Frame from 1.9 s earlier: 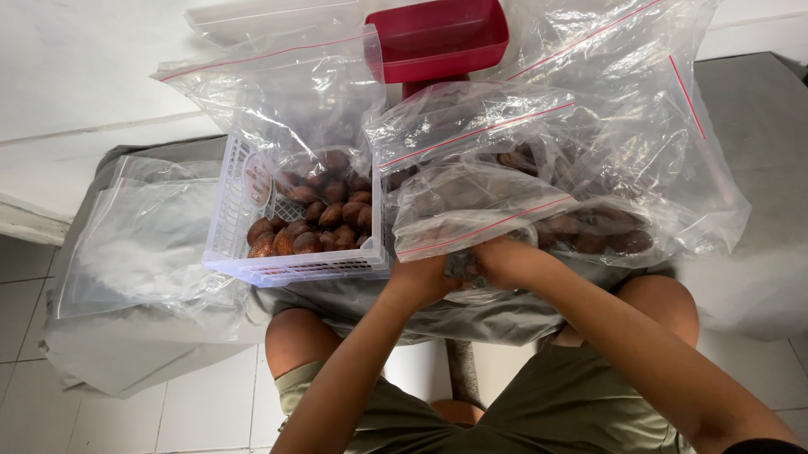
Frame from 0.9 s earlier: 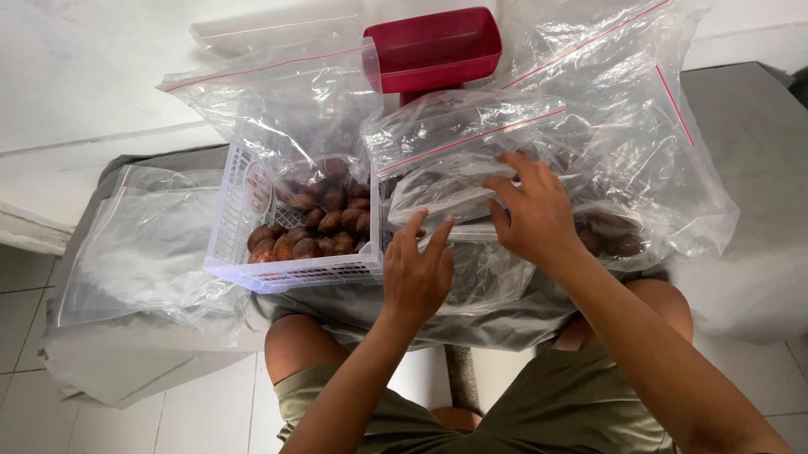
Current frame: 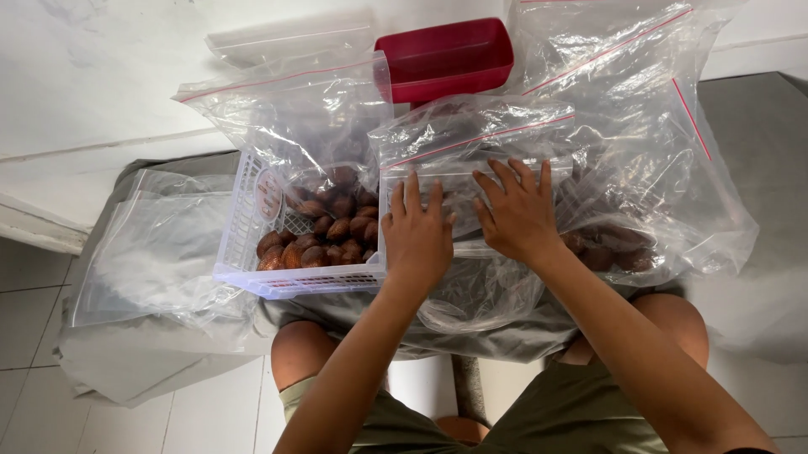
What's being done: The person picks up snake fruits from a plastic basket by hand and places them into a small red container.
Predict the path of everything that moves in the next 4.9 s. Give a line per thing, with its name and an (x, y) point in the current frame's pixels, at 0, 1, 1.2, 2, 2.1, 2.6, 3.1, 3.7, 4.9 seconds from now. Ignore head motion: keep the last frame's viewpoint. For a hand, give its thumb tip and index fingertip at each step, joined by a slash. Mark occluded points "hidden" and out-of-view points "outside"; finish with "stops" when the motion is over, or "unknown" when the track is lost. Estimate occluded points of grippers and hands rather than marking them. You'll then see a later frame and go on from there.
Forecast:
clear plastic bag with rolled rim: (477, 290) (477, 290) (477, 290) (477, 271) (477, 269) (473, 269) (477, 269) (471, 275) (459, 278)
left hand: (453, 219)/(436, 188) (453, 233)/(433, 190) (455, 242)/(437, 201) (461, 311)/(443, 275) (461, 310)/(440, 281) (462, 304)/(441, 281) (461, 293)/(457, 267) (442, 282)/(441, 254) (404, 284)/(407, 265)
right hand: (479, 200)/(477, 173) (490, 245)/(481, 220) (498, 251)/(488, 225) (505, 306)/(491, 246) (499, 296)/(491, 251) (485, 300)/(475, 261) (474, 288)/(470, 263) (455, 274)/(448, 250) (469, 269)/(461, 250)

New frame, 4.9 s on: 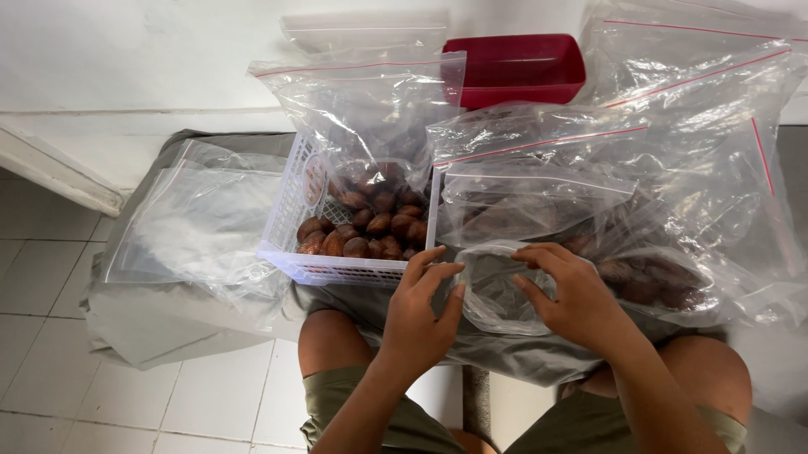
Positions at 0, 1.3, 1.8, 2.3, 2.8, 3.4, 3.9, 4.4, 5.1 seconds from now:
clear plastic bag with rolled rim: (508, 288) (523, 282) stops
brown snake fruit: hidden hidden (353, 205) (356, 207) (356, 207) (465, 186) (551, 73) (479, 58) (460, 76)
left hand: (457, 286)/(461, 267) (329, 205)/(331, 217) (334, 196)/(348, 201) (349, 210)/(346, 207) (341, 206)/(344, 212) (449, 192)/(449, 190) (501, 90)/(499, 82) (440, 94)/(444, 67) (447, 82)/(447, 76)
right hand: (519, 280)/(512, 260) (350, 216)/(355, 210) (352, 223)/(346, 179) (346, 231)/(343, 189) (348, 224)/(351, 192) (463, 207)/(477, 173) (546, 96)/(570, 58) (481, 65)/(483, 46) (476, 72)/(473, 65)

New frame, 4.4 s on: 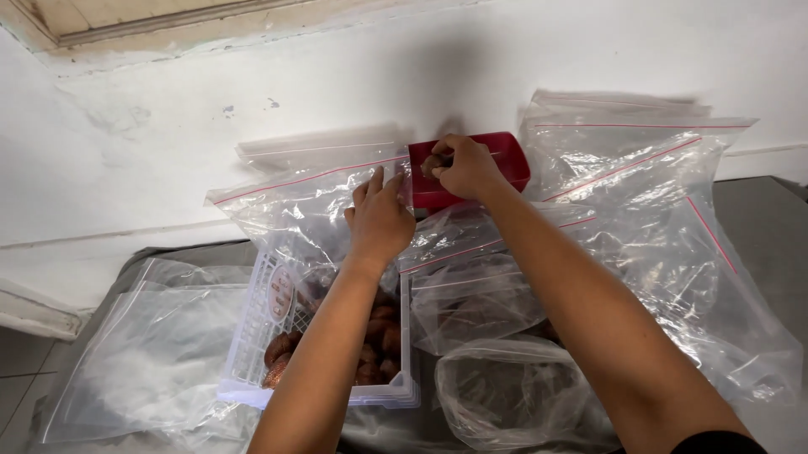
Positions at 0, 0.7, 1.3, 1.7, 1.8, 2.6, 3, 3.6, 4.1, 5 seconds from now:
brown snake fruit: (433, 164) (419, 177) (429, 169) (436, 164) stops
brown snake fruit: hidden hidden hidden hidden hidden hidden hidden (324, 316) (328, 298) (349, 265)
left hand: (399, 207)/(400, 179) (406, 189)/(405, 182) (390, 199)/(410, 185) (339, 276)/(353, 266) (341, 300)/(350, 291) (300, 327)/(314, 313) (282, 334)/(292, 312) (306, 299)/(309, 301) (311, 293)/(315, 287) (323, 267)/(332, 253)
right hand: (436, 170)/(435, 153) (433, 173)/(430, 166) (449, 175)/(430, 167) (382, 260)/(367, 258) (362, 301)/(344, 297) (355, 349)/(341, 331) (328, 380)/(322, 335) (322, 344)/(318, 306) (320, 324)/(315, 283) (341, 286)/(361, 250)

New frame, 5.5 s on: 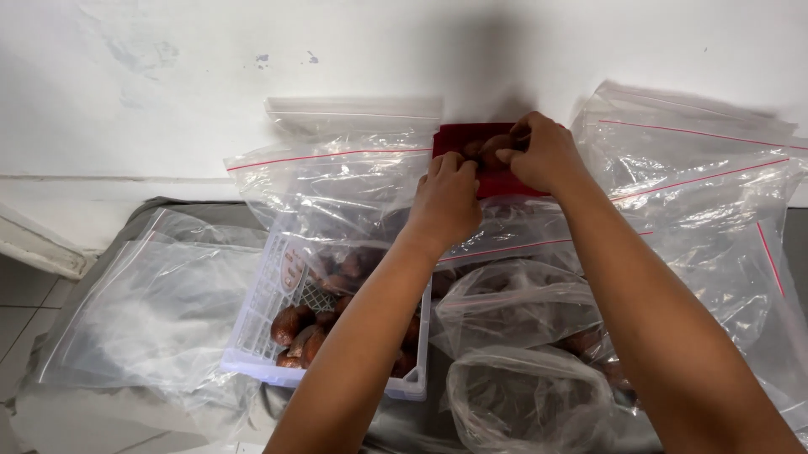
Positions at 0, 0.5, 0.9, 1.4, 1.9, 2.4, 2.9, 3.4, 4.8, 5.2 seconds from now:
brown snake fruit: (499, 149) (482, 166) stops
brown snake fruit: hidden hidden hidden hidden hidden hidden hidden (337, 274) (293, 272) (300, 274)
left hand: (471, 198)/(471, 174) (477, 196)/(466, 182) (451, 179)/(454, 164) (370, 249)/(376, 239) (347, 325)/(343, 322) (342, 329)/(340, 328) (333, 318)/(343, 314) (335, 278)/(333, 278) (282, 272)/(284, 263) (294, 270)/(289, 263)
right hand: (503, 157)/(512, 137) (484, 161)/(489, 149) (478, 163)/(478, 148) (411, 194)/(404, 177) (371, 325)/(366, 314) (382, 329)/(366, 300) (380, 324)/(368, 297) (332, 297)/(354, 271) (293, 369)/(310, 332) (339, 274)/(347, 259)

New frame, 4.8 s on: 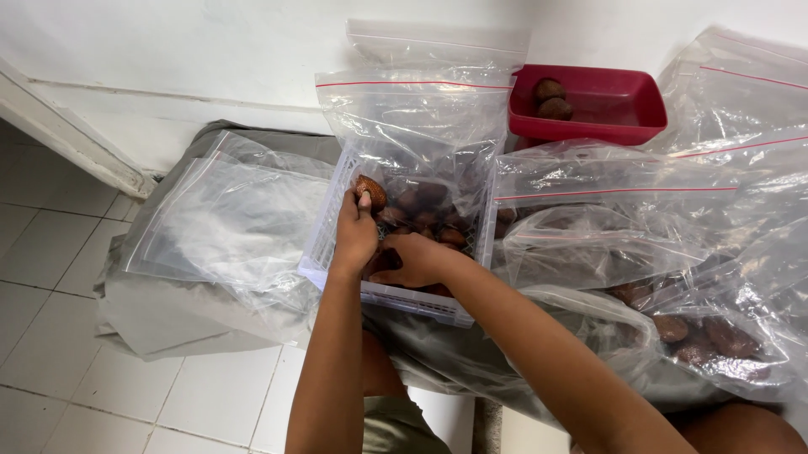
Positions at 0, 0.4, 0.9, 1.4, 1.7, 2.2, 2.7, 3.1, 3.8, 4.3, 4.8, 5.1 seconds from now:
brown snake fruit: (370, 193) (377, 195) (391, 195) (400, 209) (414, 251) hidden hidden hidden hidden hidden hidden hidden
brown snake fruit: hidden (415, 197) (423, 190) (436, 193) (448, 216) (452, 215) (460, 215) (537, 174) (578, 98) (564, 95) stops
left hand: (363, 190)/(359, 185) (377, 188)/(365, 185) (382, 190)/(391, 185) (392, 198)/(403, 195) (413, 238)/(409, 235) (419, 208)/(428, 206) (445, 214)/(455, 210) (522, 167)/(533, 159) (571, 112)/(572, 99) (541, 115)/(548, 106) (542, 124)/(543, 109) (522, 129)/(542, 116)
right hand: (366, 279)/(377, 252) (413, 199)/(417, 188) (430, 191)/(425, 179) (432, 191)/(436, 173) (438, 220)/(449, 197) (446, 219)/(453, 196) (456, 238)/(468, 195) (528, 203)/(554, 155) (588, 113)/(589, 94) (579, 98)/(573, 85) (586, 117)/(559, 111) (595, 112)/(562, 97)

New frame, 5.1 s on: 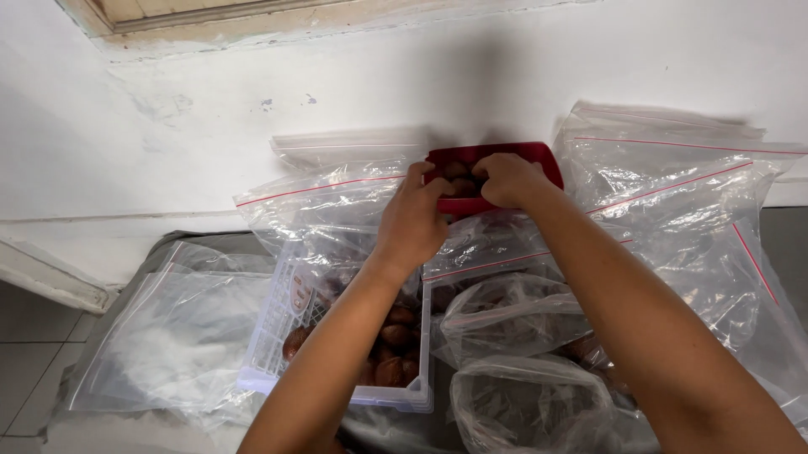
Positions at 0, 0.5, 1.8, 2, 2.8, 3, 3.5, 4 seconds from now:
brown snake fruit: hidden hidden (338, 288) (339, 288) (335, 285) (337, 284) (413, 226) (495, 164)
left hand: (430, 212)/(447, 197) (339, 309)/(344, 303) (331, 290)/(339, 280) (331, 290)/(340, 279) (333, 295)/(342, 282) (334, 294)/(342, 283) (372, 244)/(383, 228) (472, 182)/(475, 179)
right hand: (496, 185)/(470, 172) (352, 312)/(331, 298) (342, 289)/(347, 271) (336, 294)/(340, 277) (344, 290)/(347, 272) (335, 294)/(338, 277) (410, 241)/(422, 213) (504, 166)/(512, 151)

